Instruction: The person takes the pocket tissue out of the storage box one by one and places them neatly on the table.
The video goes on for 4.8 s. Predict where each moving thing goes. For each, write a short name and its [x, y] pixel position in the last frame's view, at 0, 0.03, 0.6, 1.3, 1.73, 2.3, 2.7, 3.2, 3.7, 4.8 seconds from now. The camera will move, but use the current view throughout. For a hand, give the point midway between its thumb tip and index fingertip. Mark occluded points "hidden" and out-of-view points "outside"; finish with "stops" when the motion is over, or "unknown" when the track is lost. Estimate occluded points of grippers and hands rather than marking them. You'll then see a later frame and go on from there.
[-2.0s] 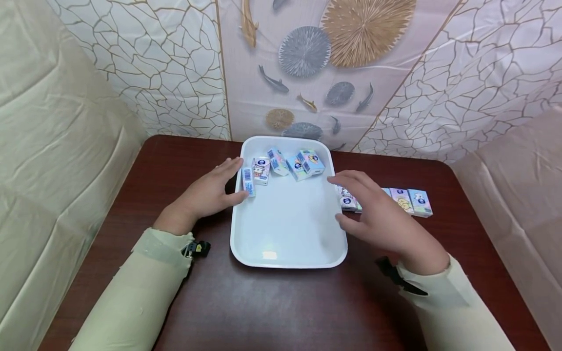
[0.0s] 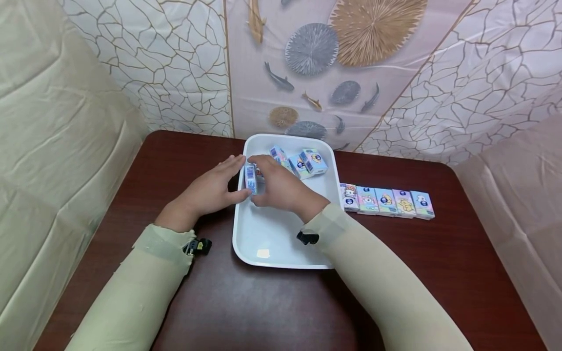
light blue tissue pack with white cartoon: [250, 178] [250, 178] [253, 178] [259, 177] [273, 177] [300, 185] [328, 193] [357, 205] [362, 218] [356, 235]
right hand: [256, 178] [256, 179] [255, 178] [263, 175] [282, 176] [312, 184] [339, 191] [366, 205] [373, 218] [362, 233]

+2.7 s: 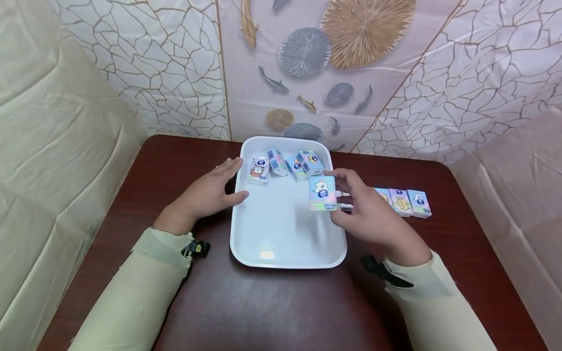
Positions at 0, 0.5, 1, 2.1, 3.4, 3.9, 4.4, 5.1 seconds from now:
light blue tissue pack with white cartoon: [323, 193] [352, 205] [358, 218] [353, 234] stops
right hand: [334, 192] [361, 204] [369, 218] [358, 232] [358, 234] [358, 233] [360, 227] [351, 207]

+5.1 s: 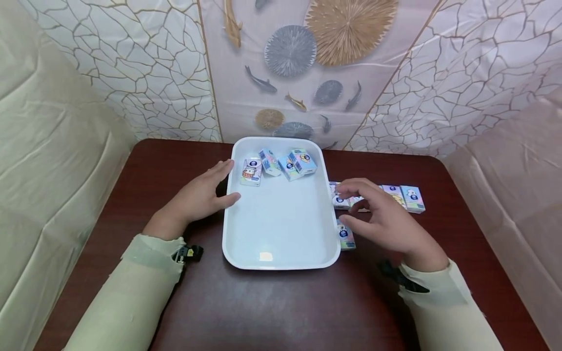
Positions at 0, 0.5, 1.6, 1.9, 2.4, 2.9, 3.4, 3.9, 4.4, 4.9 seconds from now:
blue and pink tissue pack: [270, 163] [270, 163] [270, 163] [270, 163] [270, 163] [267, 161] [267, 160] [269, 158] [273, 162] [270, 186]
right hand: [342, 206] [318, 185] [280, 163] [277, 158] [275, 159] [273, 162] [273, 162] [274, 160] [278, 164] [281, 176]

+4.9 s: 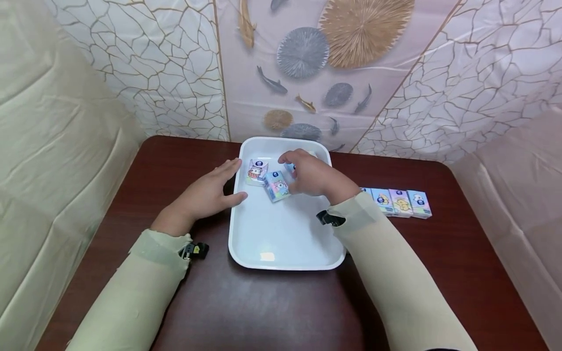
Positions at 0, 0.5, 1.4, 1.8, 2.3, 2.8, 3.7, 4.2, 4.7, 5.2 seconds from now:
blue and pink tissue pack: [278, 186] [276, 187] [293, 188] [313, 196] [339, 205] [366, 218] [371, 235] [370, 236] [368, 230] [368, 230]
right hand: [289, 177] [282, 184] [299, 186] [317, 195] [342, 204] [367, 217] [373, 232] [370, 234] [369, 233] [352, 216]

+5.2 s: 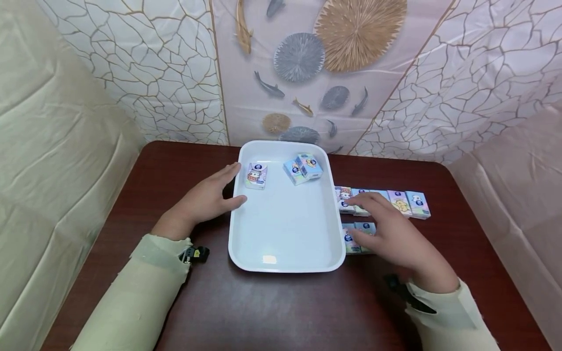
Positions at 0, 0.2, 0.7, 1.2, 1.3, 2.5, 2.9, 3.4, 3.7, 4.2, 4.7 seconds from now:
purple cartoon tissue pack: [256, 175] [256, 175] [256, 175] [256, 175] [256, 175] [256, 175] [256, 175] [256, 175] [256, 175] [258, 181] [267, 183]
right hand: [351, 217] [336, 214] [300, 203] [301, 203] [299, 200] [265, 170] [264, 171] [263, 173] [264, 175] [266, 178] [275, 181]

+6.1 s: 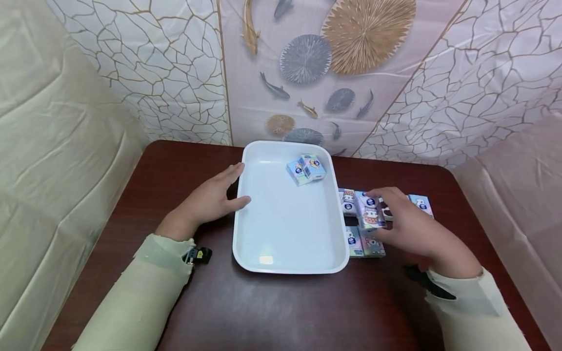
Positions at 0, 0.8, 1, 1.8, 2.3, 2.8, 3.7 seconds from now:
purple cartoon tissue pack: [371, 211] [391, 236] [390, 238] [389, 242] [389, 242] [389, 242] hidden
right hand: [374, 213] [394, 235] [394, 238] [392, 238] [372, 222] [332, 202] [315, 159]

